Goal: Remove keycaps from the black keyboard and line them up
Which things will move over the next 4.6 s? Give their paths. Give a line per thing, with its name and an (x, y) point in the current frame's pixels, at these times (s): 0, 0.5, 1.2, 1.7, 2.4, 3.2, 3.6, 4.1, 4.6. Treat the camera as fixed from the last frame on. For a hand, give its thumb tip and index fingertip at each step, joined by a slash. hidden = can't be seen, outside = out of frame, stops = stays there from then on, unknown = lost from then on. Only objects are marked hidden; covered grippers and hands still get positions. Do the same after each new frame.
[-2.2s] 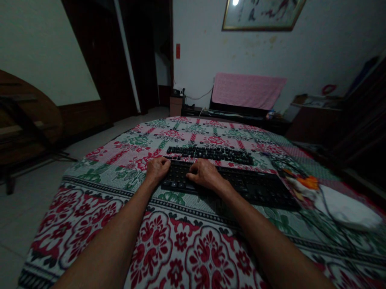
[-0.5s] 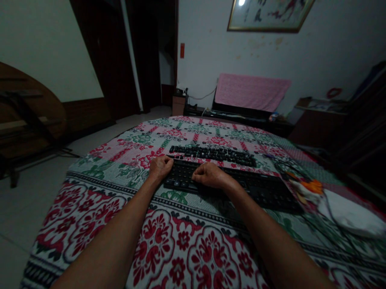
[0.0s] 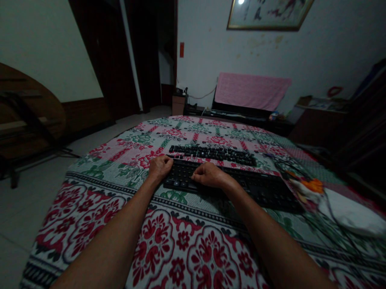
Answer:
small black keycap: (181, 157) (181, 157) (181, 157) (181, 157) (181, 155) (185, 157) (193, 166) (192, 168) (193, 169)
right hand: (194, 178)/(195, 183) (194, 177)/(197, 181) (194, 178)/(195, 180) (195, 178)/(196, 181) (183, 158)/(182, 153) (187, 158)/(187, 156) (195, 170)/(192, 167) (196, 172)/(190, 168) (198, 171)/(193, 171)

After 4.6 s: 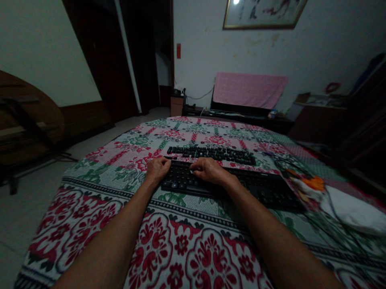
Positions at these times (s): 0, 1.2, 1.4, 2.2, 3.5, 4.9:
small black keycap: (191, 170) (183, 179) stops
left hand: (169, 161)/(170, 163) (169, 161)/(170, 163) (169, 161)/(170, 163) (168, 162)/(170, 163) (169, 163)/(171, 162) (181, 183)/(185, 180)
right hand: (196, 172)/(191, 172) (187, 182)/(183, 180) stops

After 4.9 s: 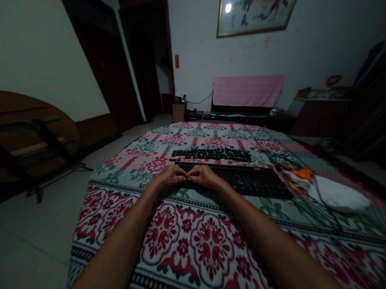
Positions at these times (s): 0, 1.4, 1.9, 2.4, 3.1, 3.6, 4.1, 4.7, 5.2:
small black keycap: (177, 160) (177, 160) (177, 160) (177, 160) (177, 160) (178, 158) (189, 164) (188, 168) (187, 170)
left hand: (184, 179)/(188, 177) (187, 179)/(187, 181) (186, 178)/(187, 179) (185, 179)/(186, 179) (176, 158)/(177, 158) (178, 159)/(178, 161) (186, 163)/(185, 166) (186, 172)/(189, 169) (185, 173)/(191, 164)
right hand: (190, 178)/(186, 177) (191, 177)/(189, 177) (191, 177)/(189, 177) (191, 177)/(189, 178) (198, 169)/(196, 172) (198, 170)/(196, 173) (197, 169)/(193, 165) (192, 171)/(188, 169) (191, 173)/(187, 168)

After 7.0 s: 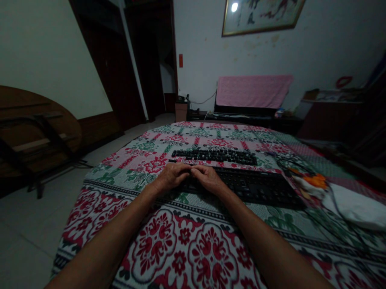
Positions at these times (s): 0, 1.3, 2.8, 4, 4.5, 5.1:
small black keycap: (191, 172) (182, 178) (183, 179) (182, 178) (181, 176) (182, 179)
left hand: (187, 175)/(193, 170) (180, 180)/(184, 179) (181, 182)/(184, 181) (182, 180)/(184, 178) (181, 178)/(181, 178) (181, 182)/(183, 181)
right hand: (193, 171)/(187, 170) (194, 180)/(182, 178) (194, 182)/(181, 179) (197, 173)/(188, 171) stops

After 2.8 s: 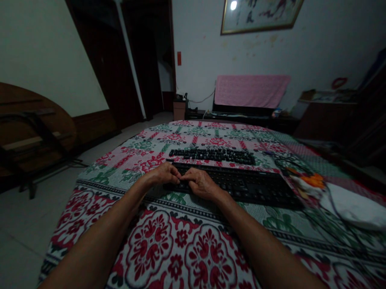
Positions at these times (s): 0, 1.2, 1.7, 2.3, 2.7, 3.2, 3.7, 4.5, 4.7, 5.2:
small black keycap: (169, 160) (169, 160) (169, 160) (169, 160) (169, 160) (169, 160) (169, 160) (168, 159) (169, 159) (172, 168)
left hand: (178, 183)/(181, 181) (180, 181)/(181, 178) (178, 178)/(179, 178) (178, 182)/(181, 181) (178, 182)/(182, 181) (178, 180)/(182, 181) (176, 177)/(178, 176) (167, 160)/(168, 158) (167, 161)/(169, 160) (171, 171)/(172, 169)
right hand: (192, 182)/(178, 179) (195, 173)/(185, 171) (197, 174)/(187, 171) (196, 174)/(186, 172) (192, 181)/(180, 179) (191, 182)/(179, 179) (192, 179)/(181, 176) (194, 176)/(186, 174) (193, 177)/(186, 174) (192, 176)/(183, 170)

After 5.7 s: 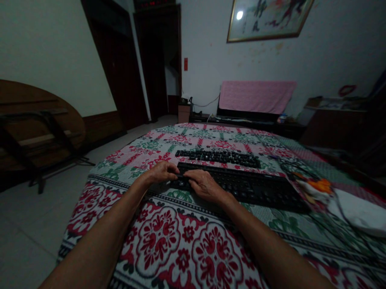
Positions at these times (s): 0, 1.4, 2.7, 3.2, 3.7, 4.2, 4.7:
left hand: (178, 178)/(179, 175) (175, 178)/(179, 177) (176, 177)/(178, 177) (176, 177)/(176, 177) (178, 174)/(173, 177) (181, 168)/(178, 170) (178, 168)/(178, 164)
right hand: (191, 181)/(183, 176) (190, 184)/(182, 179) (190, 185)/(182, 180) (208, 187)/(200, 177) (223, 192)/(216, 186) stops

